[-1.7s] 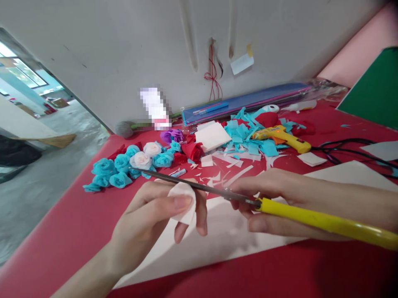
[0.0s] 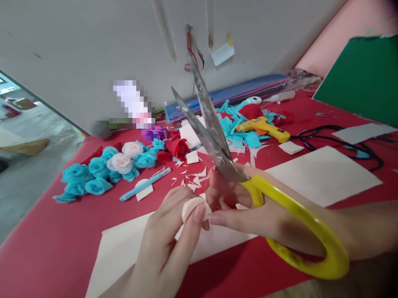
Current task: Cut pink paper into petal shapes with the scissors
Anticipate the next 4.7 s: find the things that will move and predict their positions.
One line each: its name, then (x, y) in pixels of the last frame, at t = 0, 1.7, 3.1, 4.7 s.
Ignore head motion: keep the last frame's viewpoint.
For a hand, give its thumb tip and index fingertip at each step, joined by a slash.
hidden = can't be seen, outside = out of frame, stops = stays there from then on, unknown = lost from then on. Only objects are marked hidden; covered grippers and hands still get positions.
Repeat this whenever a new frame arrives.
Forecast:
scissors with yellow and red handles: (235, 175) (226, 225) (226, 224) (230, 189)
folded pale pink paper piece: (195, 210) (145, 186) (145, 186) (155, 186)
left hand: (198, 210)/(207, 237) (153, 183)/(167, 210) (152, 182)/(167, 213) (161, 184)/(174, 212)
right hand: (212, 225)/(214, 203) (209, 245)/(209, 231) (228, 251)/(217, 238) (241, 196)/(258, 206)

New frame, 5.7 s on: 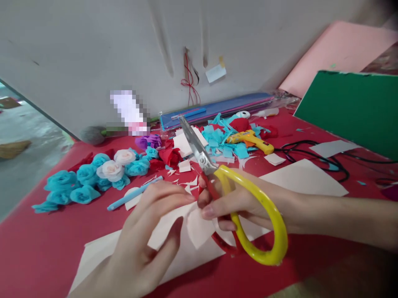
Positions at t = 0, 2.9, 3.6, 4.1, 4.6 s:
scissors with yellow and red handles: (213, 171) (208, 209) (215, 218) (220, 219) (227, 213)
folded pale pink paper piece: (200, 225) (89, 183) (77, 189) (74, 192) (89, 187)
left hand: (175, 219)/(196, 206) (96, 182)/(105, 187) (92, 179)/(96, 191) (85, 191)/(96, 188) (103, 190)/(106, 193)
right hand: (204, 215)/(208, 211) (206, 256)/(198, 251) (223, 248)/(192, 245) (230, 237)/(193, 241) (226, 223)/(204, 231)

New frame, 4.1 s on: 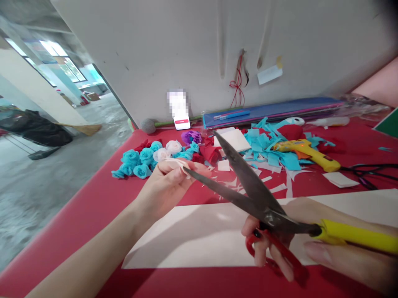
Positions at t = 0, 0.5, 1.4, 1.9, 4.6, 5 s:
scissors with yellow and red handles: (283, 224) (284, 222) (283, 195) hidden (268, 206) (265, 208)
folded pale pink paper piece: (178, 165) (183, 163) (193, 161) (194, 161) (208, 169) (209, 170)
left hand: (185, 166)/(189, 165) (193, 168)/(192, 171) (204, 168)/(201, 170) (206, 167)/(202, 170) (212, 174)/(189, 175) (213, 175)/(190, 177)
right hand: (301, 246)/(246, 237) (287, 231)/(250, 232) (301, 216)/(268, 216) unknown

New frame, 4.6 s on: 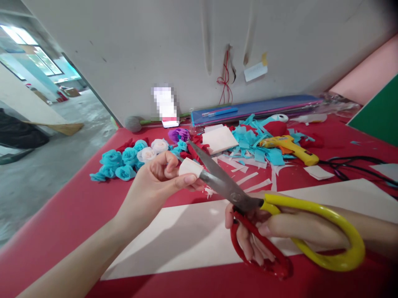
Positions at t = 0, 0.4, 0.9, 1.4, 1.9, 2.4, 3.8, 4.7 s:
scissors with yellow and red handles: (250, 204) (247, 205) (245, 210) (250, 209) (261, 212) (260, 216) (263, 220) (263, 219)
folded pale pink paper piece: (190, 169) (191, 170) (190, 171) (196, 181) (165, 155) (162, 153) (163, 156) (162, 157)
left hand: (194, 174)/(169, 176) (195, 174)/(170, 178) (198, 177)/(169, 177) (202, 187)/(172, 182) (175, 160)/(159, 166) (176, 162)/(156, 166) (174, 169)/(160, 165) (173, 169)/(164, 163)
right hand: (256, 233)/(237, 233) (236, 214)/(233, 235) (237, 226)/(235, 240) (239, 223)/(246, 238) (257, 234)/(239, 237) (256, 239)/(242, 246) (255, 240)/(242, 250) (257, 235)/(240, 241)

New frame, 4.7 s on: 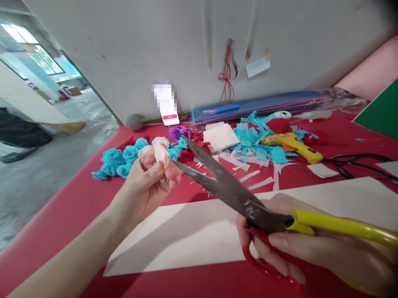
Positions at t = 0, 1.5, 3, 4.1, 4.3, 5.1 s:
scissors with yellow and red handles: (266, 219) (260, 216) (231, 200) (237, 200) stops
folded pale pink paper piece: (162, 155) (180, 167) (211, 219) (235, 236) (235, 236) (240, 243)
left hand: (173, 167)/(164, 161) (187, 176)/(157, 178) (203, 208)/(209, 216) (214, 238)/(206, 273) (216, 234)/(206, 273) (218, 233)/(205, 267)
right hand: (259, 234)/(242, 240) (263, 245)/(243, 247) (250, 200)/(229, 194) (250, 244)/(242, 235) (250, 241)/(243, 234) (246, 250)/(247, 241)

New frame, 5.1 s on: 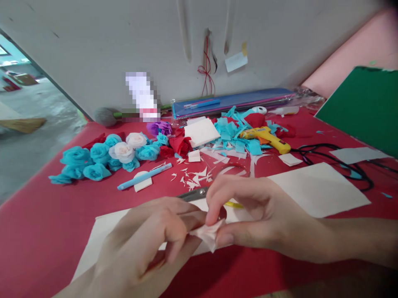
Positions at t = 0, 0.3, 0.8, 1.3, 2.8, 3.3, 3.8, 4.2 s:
folded pale pink paper piece: (209, 234) (209, 231) (209, 226) (207, 226) (192, 211) (187, 197) (204, 212) (186, 195)
left hand: (189, 227)/(172, 264) (190, 220)/(173, 253) (190, 225)/(204, 235) (195, 222)/(201, 244) (191, 215)/(180, 224) (190, 202)/(177, 212) (197, 219)/(210, 218) (195, 201)/(187, 202)
right hand: (213, 240)/(214, 231) (210, 238)/(212, 226) (207, 236)/(210, 217) (230, 224)/(216, 211) unknown

